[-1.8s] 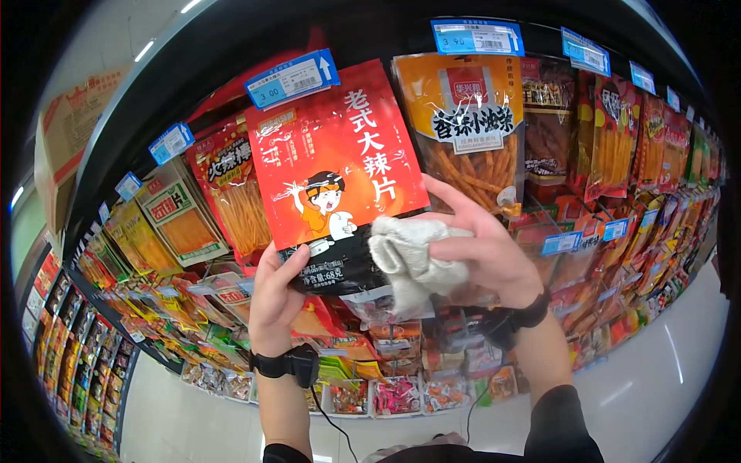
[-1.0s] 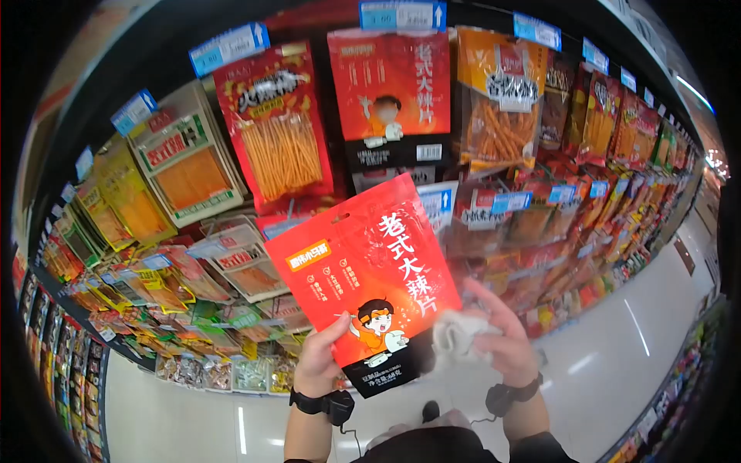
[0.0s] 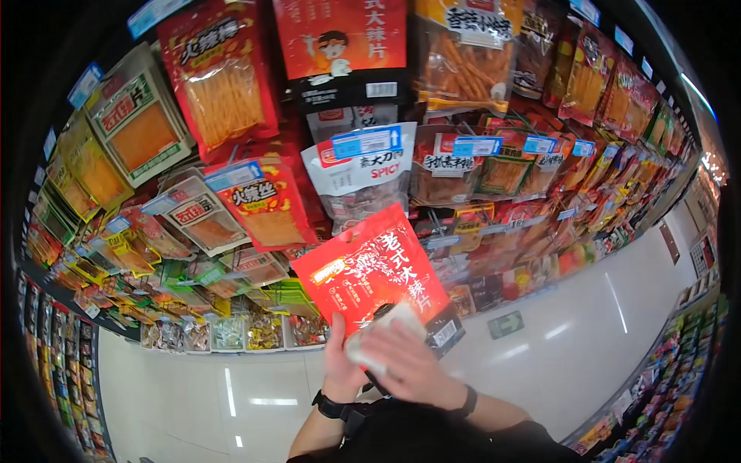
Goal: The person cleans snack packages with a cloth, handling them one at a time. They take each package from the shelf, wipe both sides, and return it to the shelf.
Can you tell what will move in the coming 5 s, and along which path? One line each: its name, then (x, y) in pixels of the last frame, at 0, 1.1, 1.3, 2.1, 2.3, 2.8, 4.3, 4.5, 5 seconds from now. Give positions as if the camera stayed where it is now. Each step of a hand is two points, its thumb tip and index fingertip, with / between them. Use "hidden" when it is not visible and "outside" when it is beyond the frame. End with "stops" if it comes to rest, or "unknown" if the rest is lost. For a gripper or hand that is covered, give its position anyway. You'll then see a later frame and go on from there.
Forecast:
red snack package with cartoon figure: (376, 289) (430, 280) (436, 289) (386, 295) (384, 312) (397, 316) (347, 313) (369, 303) (376, 317)
white cleaning cloth: (384, 336) (464, 342) (479, 313) (410, 321) (411, 297) (385, 323) (395, 331) (400, 330) (417, 329)
left hand: (327, 315)/(370, 299) (389, 314)/(408, 286) (402, 312)/(429, 286) (338, 322)/(376, 298) (393, 354)/(394, 326) (396, 374)/(402, 346) (333, 345)/(341, 312) (334, 328)/(361, 303) (382, 334)/(369, 312)
right hand: (381, 366)/(368, 343) (471, 371)/(461, 356) (477, 335)/(475, 309) (415, 352)/(400, 333) (413, 320)/(406, 293) (396, 342)/(386, 313) (404, 346)/(394, 323) (406, 336)/(400, 314) (423, 334)/(416, 310)

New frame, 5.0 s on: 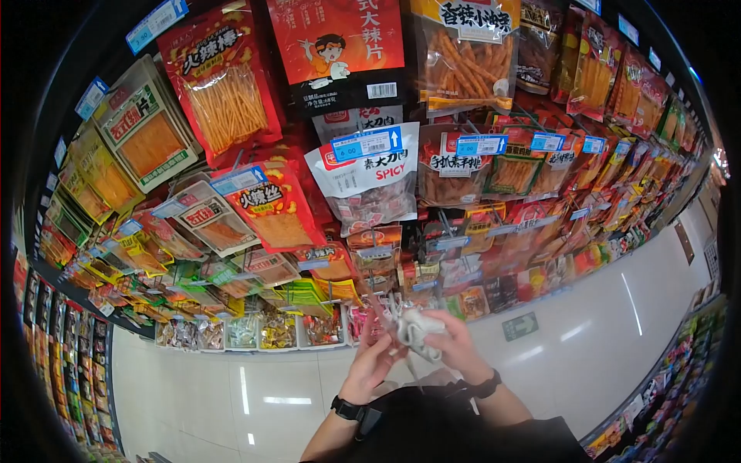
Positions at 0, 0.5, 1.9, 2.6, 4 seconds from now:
red snack package with cartoon figure: (380, 318) (369, 307) (389, 311) (393, 322) (437, 299)
white cleaning cloth: (419, 332) (487, 299) (394, 328) (382, 309) hidden
left hand: (386, 336)/(375, 313) (349, 329)/(360, 312) (403, 364)/(402, 335) (402, 369)/(402, 342) (421, 348)/(420, 317)
right hand: (425, 337)/(419, 313) (484, 312)/(488, 286) (404, 336)/(396, 314) (393, 330)/(380, 309) (458, 323)/(444, 299)

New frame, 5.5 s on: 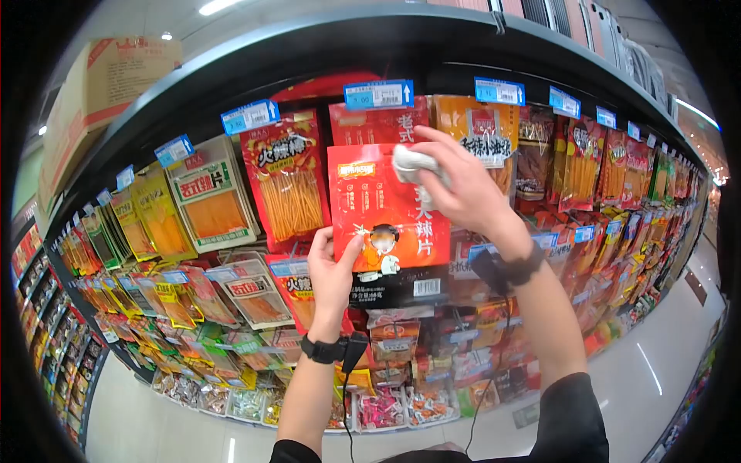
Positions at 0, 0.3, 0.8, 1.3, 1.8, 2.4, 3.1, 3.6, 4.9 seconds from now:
red snack package with cartoon figure: (388, 226) (383, 191) (385, 173) (387, 176) (379, 165) stops
white cleaning cloth: (413, 164) (387, 146) (402, 125) (399, 135) (462, 168) (520, 207) (557, 254) (544, 296) (555, 330)
yellow package of snack sticks: (480, 141) (480, 141) (480, 141) (480, 141) (480, 141) (480, 141) (558, 231) (527, 287) (520, 316)
blue hinged price tag: (379, 95) (378, 94) (374, 69) (376, 72) (380, 94) stops
left hand: (358, 237)/(348, 231) (355, 201)/(344, 196) (358, 181)/(348, 175) (360, 189)/(346, 180) (353, 213)/(336, 196) (475, 206)/(445, 178) (501, 243)/(500, 229) (510, 361)/(504, 339) (513, 341)/(526, 330)
right hand: (430, 170)/(422, 146) (402, 152)/(396, 136) (407, 130)/(418, 123) (406, 143)/(414, 135) (468, 177)/(466, 160) (524, 196)/(515, 189) (561, 241)/(548, 229) (552, 285)/(537, 276) (563, 344)/(560, 333)

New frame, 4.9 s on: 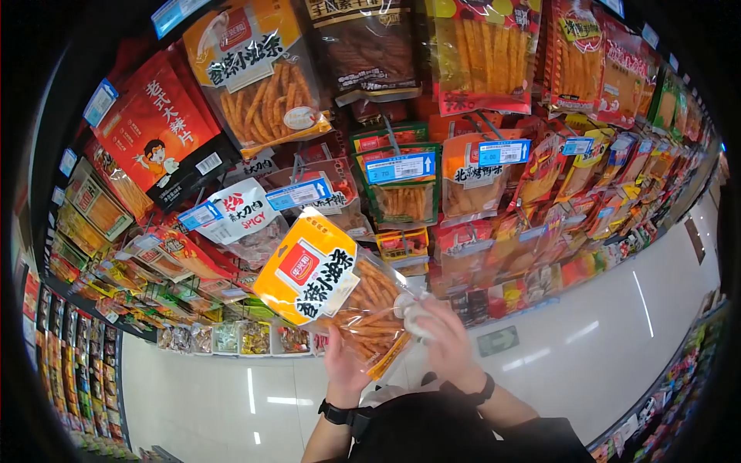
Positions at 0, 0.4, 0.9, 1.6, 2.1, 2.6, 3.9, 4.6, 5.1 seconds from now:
white cleaning cloth: (413, 315) (384, 365) (354, 356) (335, 289) (303, 277) (285, 310) (376, 312) (310, 346) (345, 313)
yellow package of snack sticks: (338, 292) (352, 287) (338, 291) (318, 300) (317, 298) (321, 290) (315, 304) (314, 294) (310, 296)
left hand: (329, 324)/(367, 305) (333, 328)/(361, 308) (381, 377)/(376, 340) (358, 376)/(351, 335) (352, 372)/(341, 327) (345, 368)/(340, 330) (304, 323)/(332, 317) (293, 314)/(329, 307) (346, 362)/(349, 324)
right hand: (429, 336)/(413, 324) (403, 370)/(381, 367) (377, 362)/(349, 359) (349, 309)/(325, 295) (328, 287)/(305, 272) (306, 321)/(277, 318) (384, 323)/(377, 303) (326, 359)/(299, 349) (357, 328)/(344, 313)

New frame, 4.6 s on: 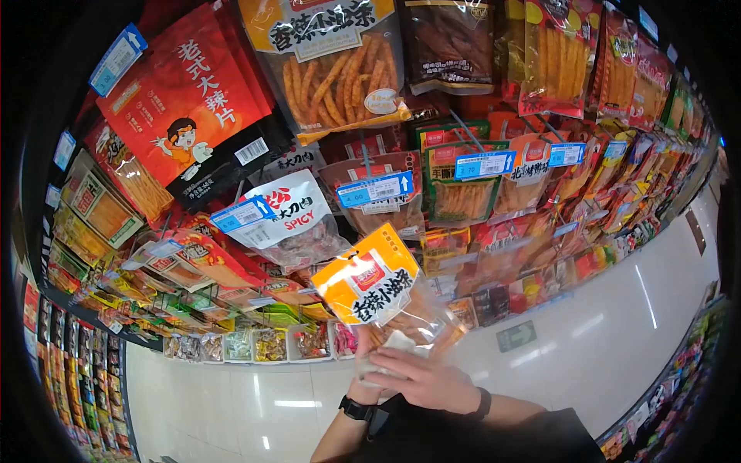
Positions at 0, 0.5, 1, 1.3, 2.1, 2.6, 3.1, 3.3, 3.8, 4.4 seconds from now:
white cleaning cloth: (388, 359) (422, 318) (407, 327) (420, 280) (427, 312) (444, 311) (465, 309) (532, 242) outside outside
yellow package of snack sticks: (388, 301) (388, 304) (408, 304) (405, 313) (367, 305) (417, 305) (389, 314) (388, 288) (316, 94) (314, 47)
left hand: (356, 325)/(393, 313) (421, 370)/(417, 330) (419, 380)/(423, 346) (422, 375)/(418, 336) (404, 373)/(387, 329) (420, 350)/(397, 312) (394, 357)/(377, 325) (392, 348)/(366, 311) (342, 168)/(302, 150) (337, 100)/(287, 96)
right hand: (404, 371)/(378, 364) (435, 333)/(422, 319) (420, 343)/(402, 329) (427, 304)/(407, 290) (432, 320)/(427, 301) (433, 328)/(430, 312) (479, 310)/(475, 279) (545, 256)/(551, 211) (358, 0)/outside outside

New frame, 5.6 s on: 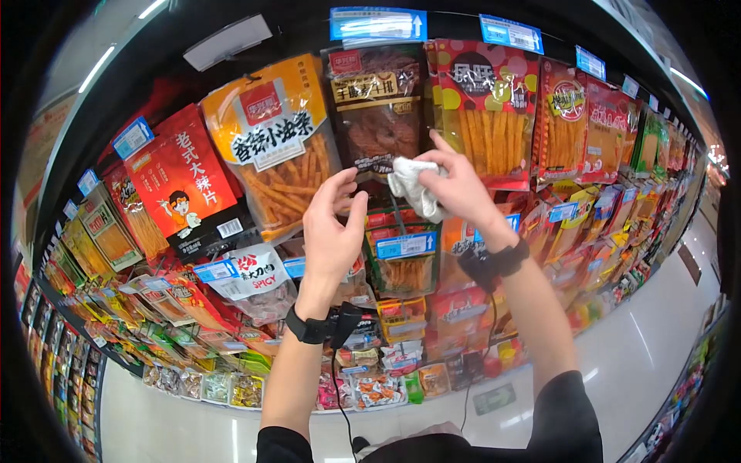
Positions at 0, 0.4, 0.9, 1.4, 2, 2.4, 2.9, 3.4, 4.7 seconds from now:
white cleaning cloth: (416, 186) (414, 195) (463, 232) (476, 330) (379, 415) (409, 395) (443, 409) (496, 405) (429, 323)
dark brown snack package: (376, 110) (376, 110) (401, 128) (420, 284) (365, 353) (359, 384) (406, 374) (499, 342) (437, 347)
left hand: (361, 197)/(351, 175) (370, 172)/(335, 153) (400, 178)/(397, 161) (422, 360)/(421, 325) (342, 374)/(379, 367) (344, 396)/(384, 389) (375, 393)/(412, 377) (455, 374)/(482, 359) (445, 396)/(447, 383)
right hand: (420, 176)/(411, 166) (420, 189)/(411, 179) (474, 224)/(457, 203) (478, 353)/(485, 331) (385, 437)/(359, 430) (418, 418)/(407, 399) (442, 430)/(427, 425) (500, 423)/(493, 417) (449, 341)/(427, 329)

